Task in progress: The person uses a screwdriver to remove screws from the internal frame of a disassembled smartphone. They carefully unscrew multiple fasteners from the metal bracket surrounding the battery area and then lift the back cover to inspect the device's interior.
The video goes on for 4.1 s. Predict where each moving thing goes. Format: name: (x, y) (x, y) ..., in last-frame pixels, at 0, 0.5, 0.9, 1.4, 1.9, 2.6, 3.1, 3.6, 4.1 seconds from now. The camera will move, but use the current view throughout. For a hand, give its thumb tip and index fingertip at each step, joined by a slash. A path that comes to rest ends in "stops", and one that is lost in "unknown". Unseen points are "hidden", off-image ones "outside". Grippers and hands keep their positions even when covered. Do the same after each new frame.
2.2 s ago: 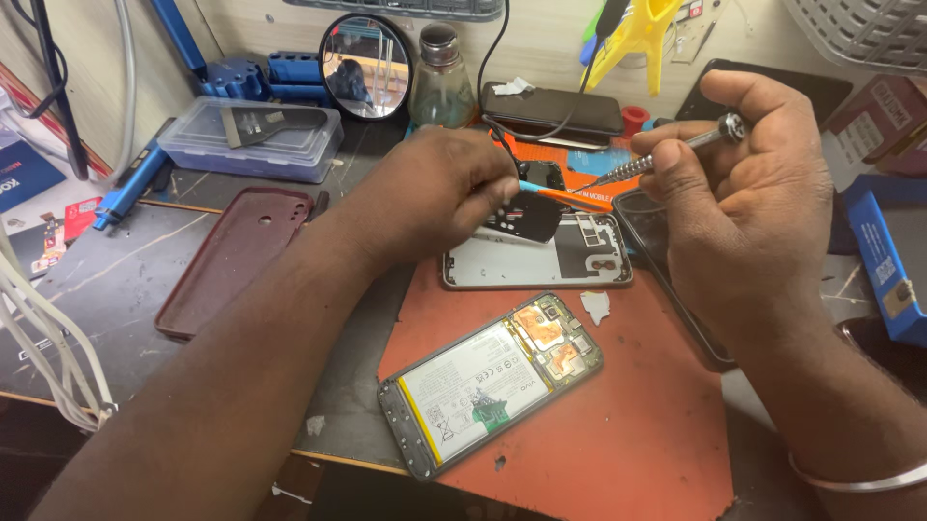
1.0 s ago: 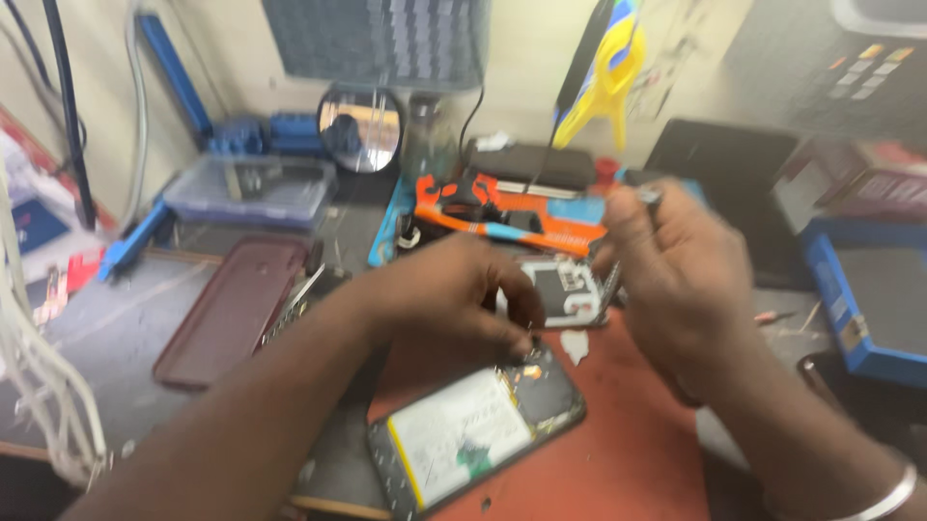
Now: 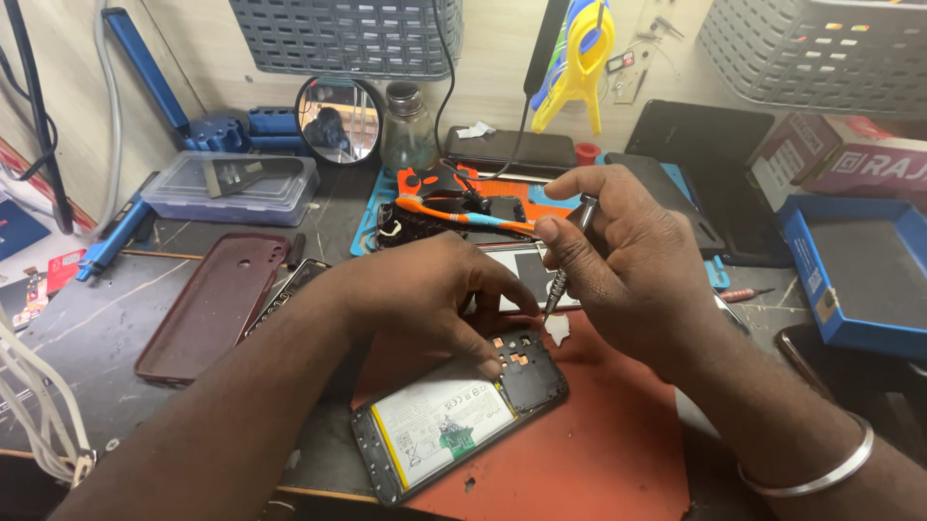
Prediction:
silver precision screwdriver: (566, 263) (566, 255) (571, 256) (560, 284) (558, 282) (561, 289) (573, 301) (545, 331) (534, 326)
left hand: (484, 379)/(529, 319) (498, 383)/(534, 336) (505, 382)/(536, 327) (504, 384)/(527, 338) (502, 380)/(525, 338) (490, 375)/(524, 332) (485, 375)/(517, 328) (481, 373)/(513, 326) (480, 363)/(512, 334)
right hand: (541, 226)/(551, 197) (542, 226)/(559, 195) (548, 224)/(568, 201) (540, 305)/(559, 264) (549, 318)/(549, 266) (547, 322)/(542, 269) (564, 346)/(564, 251) (536, 370)/(545, 295) (523, 358)/(536, 288)

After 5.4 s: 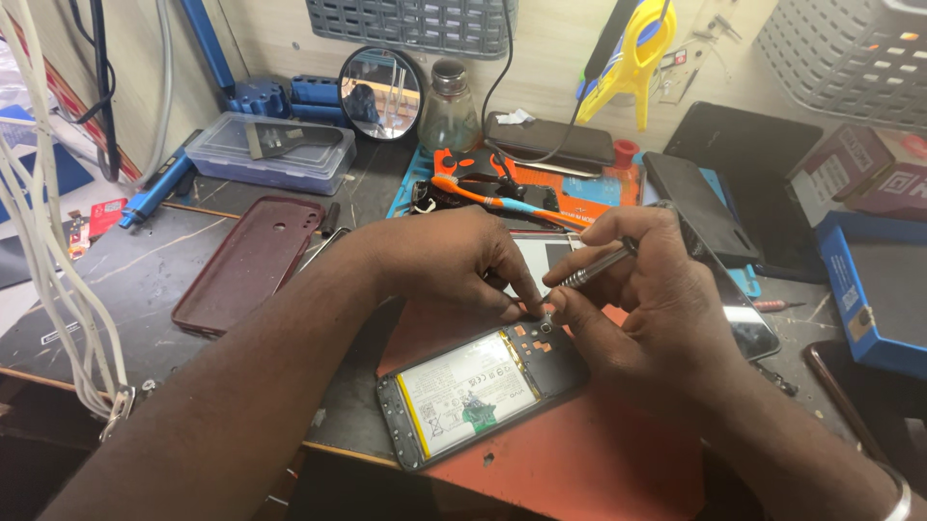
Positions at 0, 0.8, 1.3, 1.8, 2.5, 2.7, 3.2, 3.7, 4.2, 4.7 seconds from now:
silver precision screwdriver: (585, 272) (599, 270) (612, 285) (619, 301) (625, 314) (628, 312) (629, 321) (620, 329) stops
left hand: (509, 323)/(537, 314) (509, 339)/(547, 312) (517, 346)/(553, 331) (519, 358)/(556, 328) (520, 357)/(550, 324) (545, 382)/(575, 341) (553, 386)/(574, 344) (553, 385)/(568, 350) stops
right hand: (562, 298)/(597, 237) (581, 298)/(606, 236) (600, 311)/(619, 256) (608, 325)/(620, 280) (620, 327)/(619, 297) (626, 328)/(625, 295) (620, 325)/(631, 298) (608, 345)/(618, 312) stops

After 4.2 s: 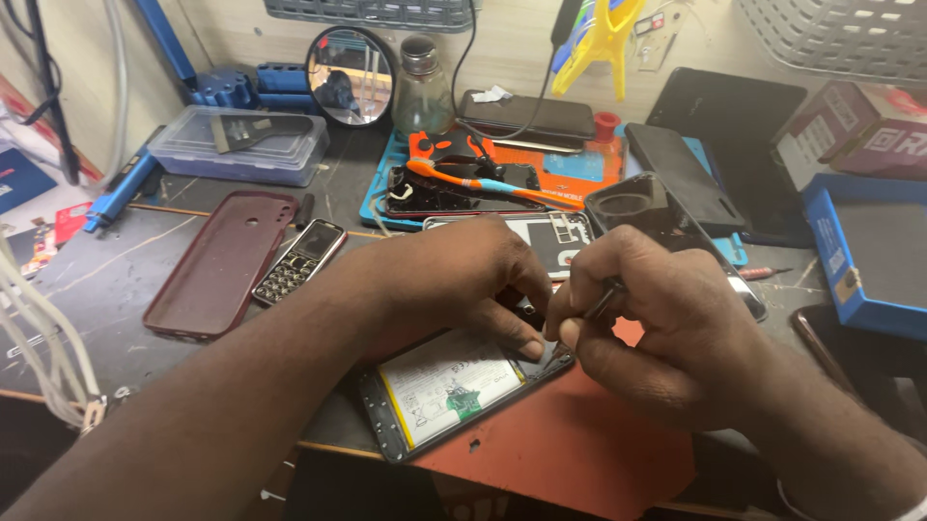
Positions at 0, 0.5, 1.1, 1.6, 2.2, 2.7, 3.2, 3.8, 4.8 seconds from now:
silver precision screwdriver: (592, 311) (595, 307) (601, 286) (589, 228) (601, 217) (598, 220) (597, 223) (596, 260) (567, 287)
left hand: (534, 366)/(548, 335) (536, 369)/(553, 335) (523, 353)/(554, 306) (498, 214)/(493, 193) (519, 288)/(528, 267) (517, 274)/(516, 265) (520, 278)/(518, 268) (508, 313)/(497, 274) (507, 315)/(493, 283)
right hand: (579, 326)/(590, 295) (579, 324)/(587, 295) (588, 297)/(602, 257) (584, 234)/(602, 186) (601, 224)/(623, 180) (599, 229)/(622, 181) (593, 234)/(616, 185) (591, 270)/(603, 208) (545, 326)/(555, 246)

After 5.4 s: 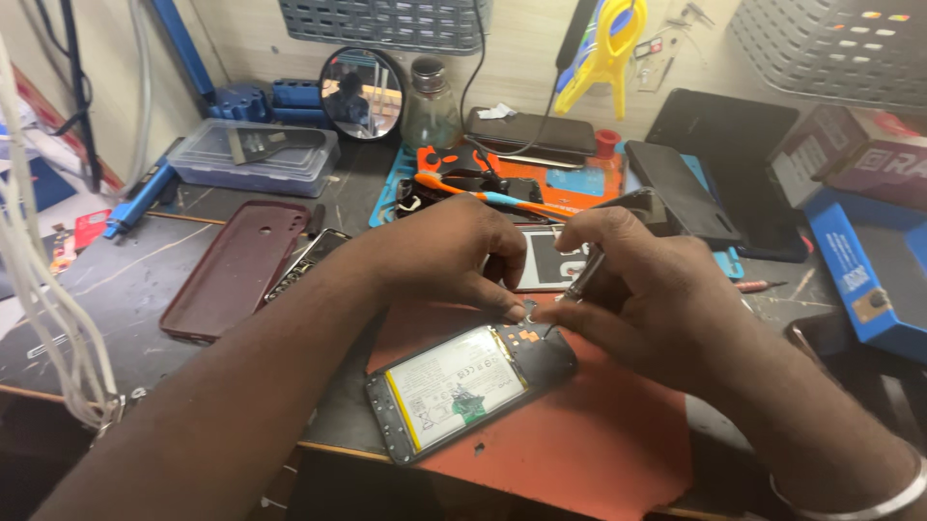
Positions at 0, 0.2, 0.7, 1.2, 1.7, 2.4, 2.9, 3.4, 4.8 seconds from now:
silver precision screwdriver: (578, 288) (572, 287) (573, 287) (576, 291) (576, 289) (601, 250) (601, 248) (614, 237) (625, 223)
left hand: (515, 325)/(499, 292) (515, 322)/(497, 292) (515, 327)/(501, 295) (511, 265)/(503, 251) (490, 256)/(492, 248) (493, 264)/(489, 259) (503, 252)/(498, 246) (515, 236)/(506, 229) (533, 242)/(539, 201)
right hand: (554, 318)/(560, 239) (549, 321)/(542, 250) (553, 330)/(564, 254) (563, 328)/(564, 262) (564, 328)/(561, 262) (585, 267)/(604, 196) (587, 264)/(607, 190) (594, 251)/(631, 178) (617, 235)/(650, 202)

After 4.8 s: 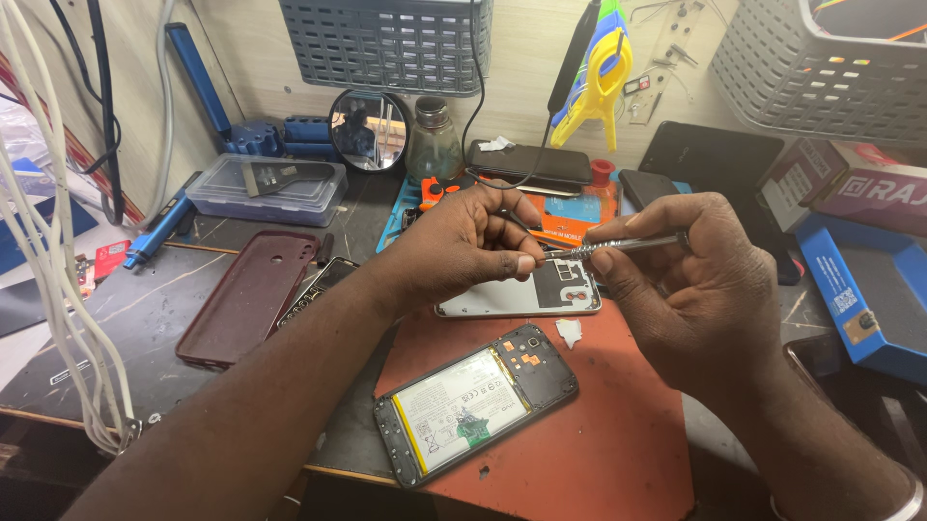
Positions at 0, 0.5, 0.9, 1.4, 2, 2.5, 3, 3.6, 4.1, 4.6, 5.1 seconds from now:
silver precision screwdriver: (611, 247) (610, 247) (610, 249) (613, 243) (612, 277) (657, 329) (638, 283) (611, 256) (609, 252) (607, 253) (622, 253)
left hand: (528, 264)/(533, 225) (527, 265)/(531, 224) (530, 270)/(535, 228) (531, 267)/(534, 224) (540, 285)/(545, 260) (545, 305)/(547, 277) (515, 266)/(524, 240) (524, 279)/(532, 239) (521, 273)/(534, 243) (527, 273)/(537, 241) (515, 268)/(537, 218)
right hand: (605, 259)/(634, 227) (603, 259)/(635, 229) (599, 262)/(627, 227) (605, 261)/(630, 211) (611, 297)/(638, 244) (696, 312)/(689, 285) (631, 287)/(657, 236) (602, 274)/(642, 205) (591, 272)/(628, 204) (597, 274)/(633, 203) (601, 271)/(645, 185)

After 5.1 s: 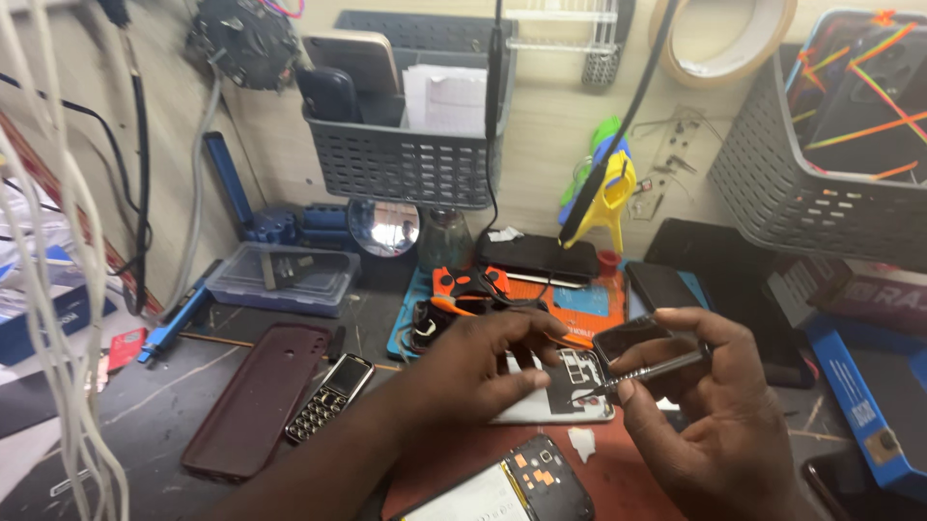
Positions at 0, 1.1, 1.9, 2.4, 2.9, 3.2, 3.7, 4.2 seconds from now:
silver precision screwdriver: (646, 373) (570, 416) (545, 409) (554, 402) (556, 404) (557, 402) (560, 401) (556, 408)
left hand: (541, 382)/(561, 332) (532, 390)/(548, 355) (519, 375)/(541, 360) (526, 377)/(534, 356) (520, 371)/(529, 358) (519, 368)/(528, 355) (507, 344)/(515, 331) (478, 392)/(483, 379)
right hand: (626, 389)/(666, 310) (564, 439)/(570, 364) (544, 433)/(508, 371) (552, 438)/(542, 352) (539, 433)/(522, 357) (541, 431)/(524, 359) (539, 431)/(533, 349) (545, 444)/(536, 375)

